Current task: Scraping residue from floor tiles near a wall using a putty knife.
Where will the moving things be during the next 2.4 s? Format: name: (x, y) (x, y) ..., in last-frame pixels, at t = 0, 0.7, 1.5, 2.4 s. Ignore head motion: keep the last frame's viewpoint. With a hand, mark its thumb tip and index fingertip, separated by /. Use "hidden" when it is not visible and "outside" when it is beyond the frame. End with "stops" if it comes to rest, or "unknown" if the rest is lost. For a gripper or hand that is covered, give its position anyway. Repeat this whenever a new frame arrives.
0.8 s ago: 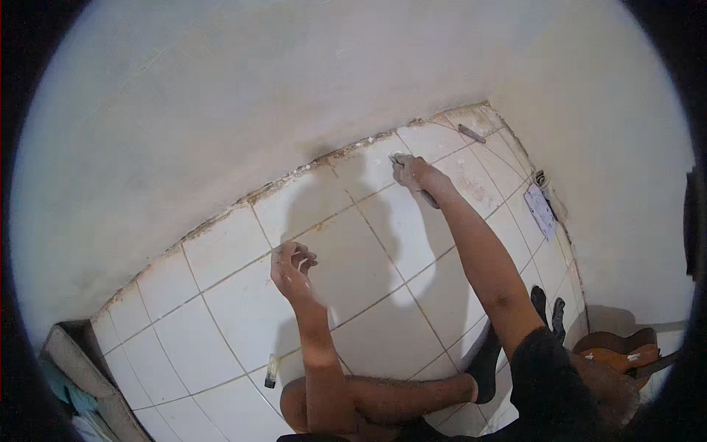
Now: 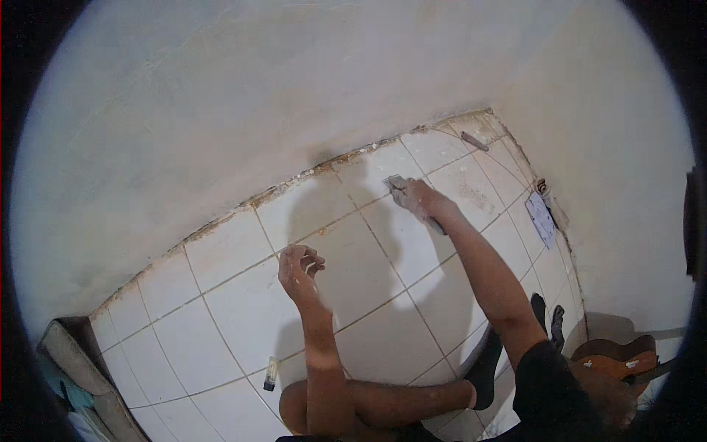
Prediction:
putty knife: (397, 187) (385, 172) (387, 181) (440, 210)
left hand: (298, 249)/(303, 252) (300, 249)/(307, 250) (304, 248)/(310, 249) (317, 237)/(321, 239)
right hand: (398, 189)/(394, 182) (386, 177)/(387, 172) (383, 183)/(384, 177) (442, 223)/(438, 210)

